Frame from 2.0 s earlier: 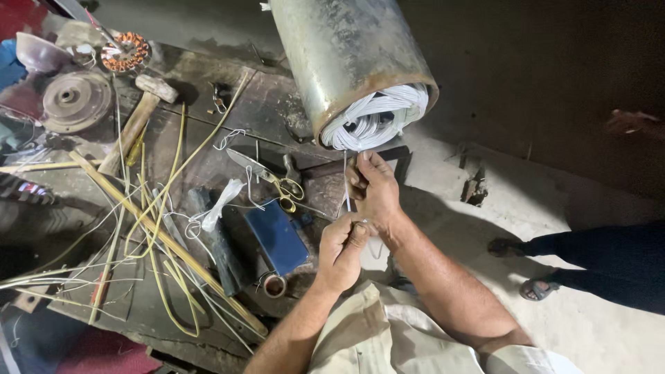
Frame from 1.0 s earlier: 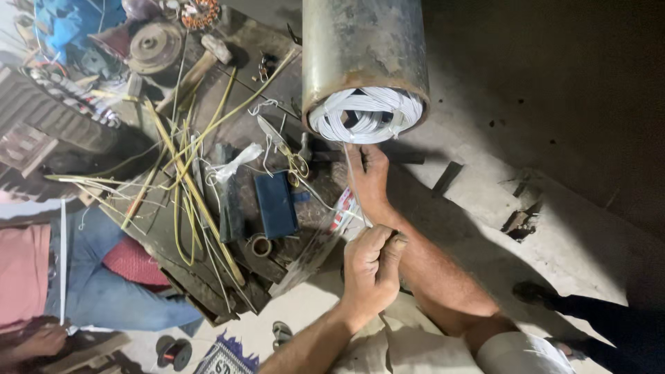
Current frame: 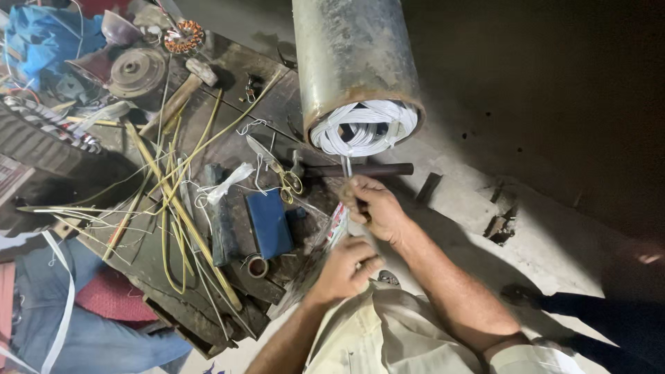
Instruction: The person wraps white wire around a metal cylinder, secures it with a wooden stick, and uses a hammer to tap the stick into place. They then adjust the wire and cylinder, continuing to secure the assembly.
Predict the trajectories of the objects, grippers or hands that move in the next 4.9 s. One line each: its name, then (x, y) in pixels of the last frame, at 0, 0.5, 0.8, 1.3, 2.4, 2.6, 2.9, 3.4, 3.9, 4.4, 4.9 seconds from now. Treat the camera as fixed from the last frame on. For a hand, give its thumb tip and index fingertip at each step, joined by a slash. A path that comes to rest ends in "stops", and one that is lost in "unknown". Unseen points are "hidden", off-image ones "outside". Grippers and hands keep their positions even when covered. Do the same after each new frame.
white binding strip: (347, 171) (349, 167) (354, 170) (349, 171) (371, 174) (372, 171) (362, 174) (356, 170) (361, 176) (351, 180) (347, 176)
left hand: (383, 264)/(374, 263) (357, 178)/(343, 172) (347, 176)/(344, 173) (343, 195)/(341, 191) (353, 160)/(360, 167) (337, 162)/(346, 170) (322, 160)/(333, 171) (327, 169)/(334, 182) (323, 172)/(329, 182) (358, 219)/(353, 216) (356, 231)/(355, 224)
right hand: (353, 182)/(349, 189) (357, 185)/(348, 195) (364, 187)/(360, 194) (376, 184)/(371, 192) (382, 171)/(382, 182) (382, 172)/(391, 161) (365, 156)/(384, 150) (361, 156)/(391, 159) (375, 197)/(379, 194) (366, 228)/(361, 219) (361, 208)/(346, 186)

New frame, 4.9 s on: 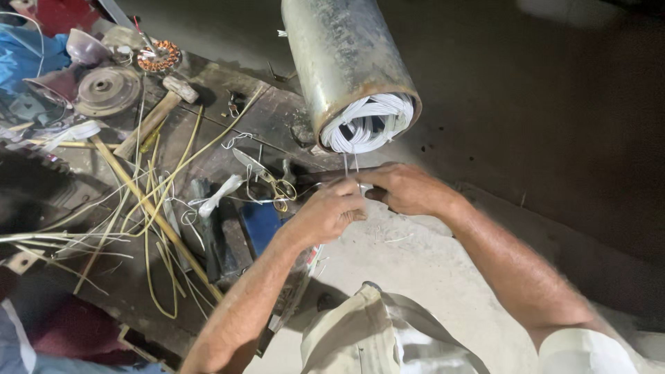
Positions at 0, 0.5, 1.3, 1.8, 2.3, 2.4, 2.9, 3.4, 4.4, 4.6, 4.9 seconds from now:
white binding strip: (353, 169) (350, 174) (358, 163) (364, 166) (372, 169) (374, 167) (345, 182) (349, 171) (355, 180) (357, 173) (355, 172)
left hand: (365, 219)/(363, 213) (363, 218)/(349, 203) (309, 169)/(312, 166) (343, 177)/(349, 179) (346, 194)/(343, 189) (342, 190)/(338, 181) (338, 185)/(342, 183) (355, 213)/(358, 206) (352, 184)/(354, 175) (315, 169)/(317, 165) (312, 169)/(317, 174)
right hand: (368, 198)/(352, 178) (369, 188)/(366, 181) (402, 165)/(407, 161) (396, 181)/(411, 183) (411, 150)/(427, 150) (409, 150)/(423, 148) (377, 214)/(373, 214) (380, 197)/(372, 172) (382, 185)/(388, 176) (402, 163)/(412, 162) (408, 170)/(412, 166)

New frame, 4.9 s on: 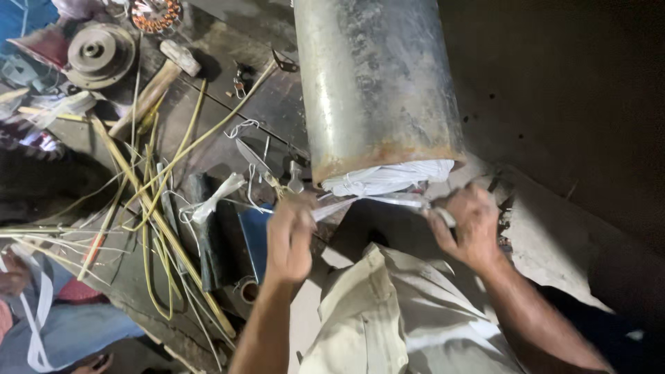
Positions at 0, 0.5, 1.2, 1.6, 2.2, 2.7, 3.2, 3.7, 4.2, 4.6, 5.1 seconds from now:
brass-handled scissors: (272, 181) (272, 181) (272, 181) (276, 183) (282, 163) (367, 187) (459, 218) (462, 203) (442, 192) (440, 197) (393, 184)
white binding strip: (366, 198) (389, 201) (383, 203) (390, 201) (390, 201) (390, 201) (394, 201) (368, 187) (372, 198) (403, 242) (413, 246)
left hand: (307, 210)/(312, 216) (360, 245)/(364, 236) (389, 265)/(381, 252) (313, 304)/(301, 294) (289, 325)/(286, 323) (292, 297)/(286, 291) (380, 198)/(351, 185) (369, 202)/(369, 201) (368, 198)/(367, 193) (349, 197)/(350, 192) (392, 271)/(390, 262)
right hand: (430, 211)/(436, 209) (428, 214)/(452, 215) (428, 220)/(425, 224) (298, 216)/(294, 208) (295, 184)/(294, 165) (370, 210)/(386, 201) (472, 247)/(477, 231) (491, 235)/(488, 218) (463, 223)/(468, 202) (460, 226)/(467, 209) (400, 208)/(407, 196)

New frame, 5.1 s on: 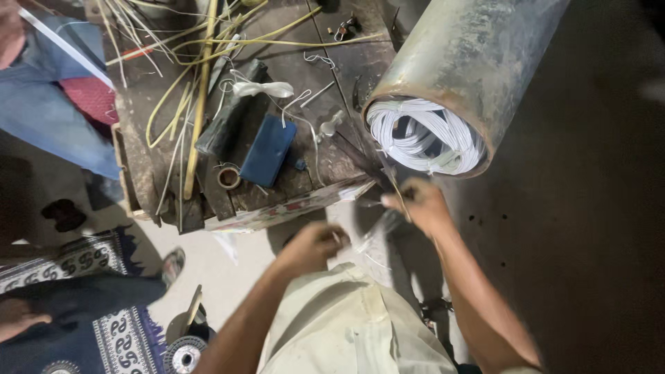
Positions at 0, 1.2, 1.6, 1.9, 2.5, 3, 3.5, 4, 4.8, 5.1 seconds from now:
brass-handled scissors: (393, 182) (356, 137) stops
long white binding strip: hidden hidden hidden hidden hidden hidden hidden (362, 186) (430, 168) (440, 174)
left hand: (345, 237)/(347, 233) (361, 138)/(377, 56) (362, 131)/(376, 55) (385, 130)/(377, 50) (392, 133)/(378, 60) (397, 146)/(374, 75) (393, 153)/(374, 74) (361, 186)/(358, 187) (370, 157)/(352, 139) (409, 152)/(415, 134)
right hand: (384, 201)/(396, 199) (368, 145)/(381, 125) (365, 135)/(376, 121) (364, 180)/(371, 177) (419, 186)/(426, 159) (418, 190)/(426, 167) (414, 193)/(421, 161) (377, 212)/(392, 190) (445, 188)/(513, 170) (464, 170)/(526, 155)

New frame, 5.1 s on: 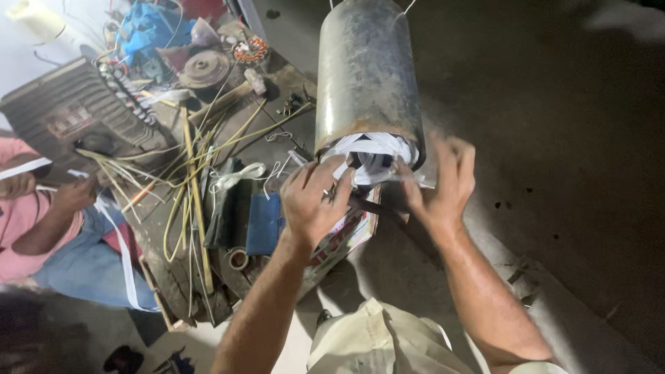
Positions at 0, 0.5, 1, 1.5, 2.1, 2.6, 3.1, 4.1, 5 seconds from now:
long white binding strip: (400, 179) (354, 183) (322, 204) (324, 226) (307, 227) (317, 230) (320, 209) (340, 195) (340, 166)
left hand: (348, 172)/(342, 158) (357, 154)/(363, 142) (302, 186)/(300, 173) (255, 194)/(245, 185) (279, 173)/(280, 166) (281, 182)/(280, 174) (228, 164)/(221, 161) (325, 204)/(313, 208) (328, 191)/(307, 174)
right hand: (401, 167)/(431, 135) (404, 168)/(432, 134) (402, 173)/(427, 148) (349, 302)/(345, 291) (343, 339)/(323, 293) (343, 295)/(351, 301) (364, 254)/(371, 237) (356, 237)/(351, 225) (370, 190)/(371, 181)

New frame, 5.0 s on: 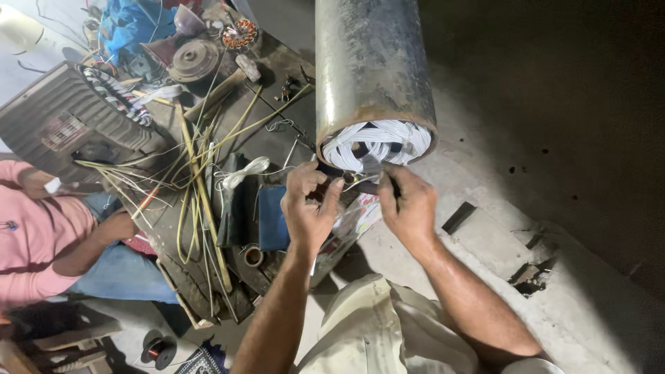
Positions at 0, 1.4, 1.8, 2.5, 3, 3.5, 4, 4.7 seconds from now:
long white binding strip: (361, 179) (328, 188) (350, 207) (283, 198) stops
long flat wooden stick: (204, 197) (204, 197) (204, 197) (204, 197) (187, 191) (197, 229) stops
bunch of yellow wire sleeves: (206, 156) (206, 156) (206, 156) (206, 156) (206, 156) (218, 161) (200, 184) (200, 184)
left hand: (339, 182)/(315, 166) (336, 187)/(316, 133) (320, 200)/(305, 162) (204, 216)/(187, 209) (179, 180)/(173, 176) (224, 155)/(222, 148) (230, 262)/(223, 255) (131, 335)/(119, 340)
right hand: (385, 177)/(385, 167) (366, 148)/(373, 148) (402, 175)/(408, 169) (253, 169)/(249, 150) (319, 239)/(320, 231) (381, 212)/(384, 206) (308, 265)/(305, 257) (328, 272)/(325, 265)

